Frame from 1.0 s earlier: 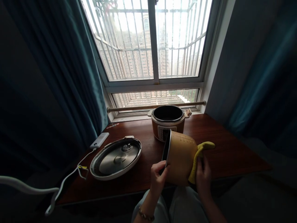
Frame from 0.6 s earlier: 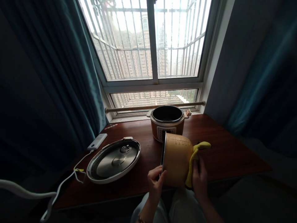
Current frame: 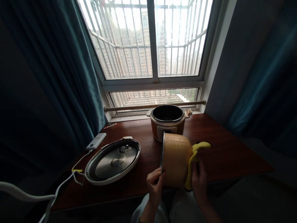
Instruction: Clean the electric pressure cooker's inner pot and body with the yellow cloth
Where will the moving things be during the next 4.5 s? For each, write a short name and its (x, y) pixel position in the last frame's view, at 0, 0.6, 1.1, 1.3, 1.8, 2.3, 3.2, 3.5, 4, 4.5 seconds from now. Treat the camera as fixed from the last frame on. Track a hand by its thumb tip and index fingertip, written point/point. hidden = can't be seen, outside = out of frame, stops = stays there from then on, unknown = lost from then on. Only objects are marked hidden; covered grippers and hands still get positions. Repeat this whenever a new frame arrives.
yellow cloth: (193, 163) (176, 153) (188, 154) (188, 157) (182, 155) (189, 159) (180, 163) (184, 165) (187, 166) (185, 166)
left hand: (163, 173)/(164, 173) (165, 176)/(169, 179) (164, 186)/(168, 183) (163, 188)/(167, 182) (163, 183)/(166, 172) (163, 190)/(166, 180) (164, 193)/(168, 184) (164, 194)/(168, 186) (165, 187)/(169, 178) (166, 195)/(170, 187)
right hand: (194, 163)/(195, 154) (169, 168)/(164, 159) (192, 155)/(187, 146) (192, 161)/(188, 152) (180, 169)/(174, 161) (189, 158)/(187, 148) (175, 162)/(173, 153) (187, 156)/(187, 145) (185, 167)/(185, 155) (182, 156)/(181, 144)

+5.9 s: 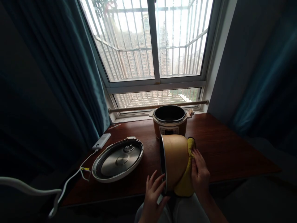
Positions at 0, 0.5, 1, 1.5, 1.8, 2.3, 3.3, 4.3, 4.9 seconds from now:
yellow cloth: (188, 169) (185, 164) (186, 167) (186, 165) (187, 168) (187, 170) (179, 172) (177, 172) (185, 172)
left hand: (166, 196)/(168, 183) (164, 194)/(167, 190) (164, 189)/(168, 182) (165, 193)/(168, 187) (166, 193)/(168, 183) (164, 200)/(167, 196) (160, 196)/(165, 189) (163, 197)/(168, 191) (162, 190)/(165, 176)
right hand: (193, 162)/(191, 151) (184, 154)/(181, 145) (186, 161)/(182, 151) (187, 152)/(184, 144) (189, 159)/(186, 150) (185, 157)/(182, 148) (175, 163)/(169, 153) (173, 165)/(166, 157) (182, 159)/(178, 151)

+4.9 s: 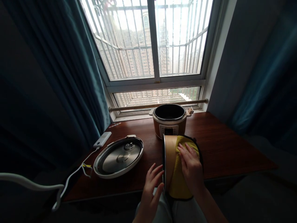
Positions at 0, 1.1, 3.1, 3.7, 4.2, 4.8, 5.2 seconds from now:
gold inner pot: (179, 163) (174, 162) (175, 155) (179, 154) (177, 155) (177, 155) (172, 155)
yellow cloth: (184, 167) (188, 171) (202, 157) (202, 157) (199, 158) (192, 162) (175, 160)
left hand: (162, 184)/(165, 172) (154, 161)/(158, 160) (152, 145)/(154, 143) (158, 145)/(161, 148) (158, 147)/(160, 149) (169, 132)/(172, 132) (167, 136)/(167, 136)
right hand: (181, 156)/(177, 147) (193, 155)/(188, 147) (197, 144)/(194, 141) (203, 143)/(201, 142) (201, 144)/(198, 143) (199, 145)/(194, 143) (172, 148)/(165, 143)

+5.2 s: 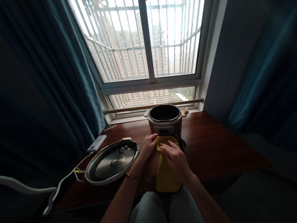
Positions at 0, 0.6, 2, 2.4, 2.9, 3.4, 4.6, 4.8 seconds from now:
gold inner pot: (164, 159) (160, 159) (159, 161) (165, 161) (170, 160) (172, 159) (173, 163) (169, 161)
yellow cloth: (168, 164) (183, 169) (164, 159) (166, 163) (162, 163) (157, 155) (152, 156) (153, 154)
left hand: (160, 138)/(160, 139) (149, 139)/(151, 139) (147, 143)/(149, 142) (157, 148)/(156, 138) (157, 154)/(153, 145) (165, 144)/(161, 134) (157, 139)/(162, 142) (161, 139)/(163, 134)
right hand: (164, 151)/(157, 146) (184, 154)/(180, 151) (166, 141)/(160, 138) (164, 138)/(158, 136) (180, 137)/(179, 141) (193, 154)/(190, 155) (188, 148)/(190, 159) (183, 153)/(182, 163)

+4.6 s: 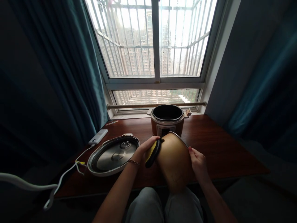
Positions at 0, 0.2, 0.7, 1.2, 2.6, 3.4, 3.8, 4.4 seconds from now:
gold inner pot: (174, 161) (170, 159) (168, 160) (167, 160) (167, 161) (169, 164) (168, 163) (165, 157)
yellow cloth: (154, 152) (156, 151) (154, 153) (152, 152) hidden (146, 158) (147, 158) (151, 152)
left hand: (160, 137)/(164, 141) (163, 137)/(166, 133) (161, 137)/(164, 134) (159, 137)/(162, 133) unknown
right hand: (190, 148)/(191, 159) (185, 153)/(183, 161) (187, 168)/(184, 175) (186, 177)/(181, 169) (184, 157)/(185, 166) (193, 157)/(187, 149) (180, 147)/(185, 157) (182, 147)/(185, 156)

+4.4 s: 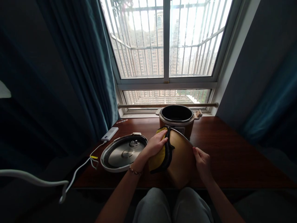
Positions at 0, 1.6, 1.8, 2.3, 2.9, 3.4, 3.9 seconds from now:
gold inner pot: (175, 158) (181, 164) (180, 163) (180, 162) (177, 159) (177, 160) (178, 162)
yellow cloth: (161, 152) (168, 156) (167, 154) (163, 155) (159, 155) (163, 158) hidden
left hand: (168, 138)/(169, 130) (175, 142)/(175, 134) (177, 142)/(176, 133) unknown
right hand: (193, 149)/(196, 160) (196, 151)/(196, 161) (195, 151)/(195, 161) (199, 157)/(201, 166) (198, 163)/(194, 156) (188, 142)/(185, 147) (197, 151)/(196, 159)

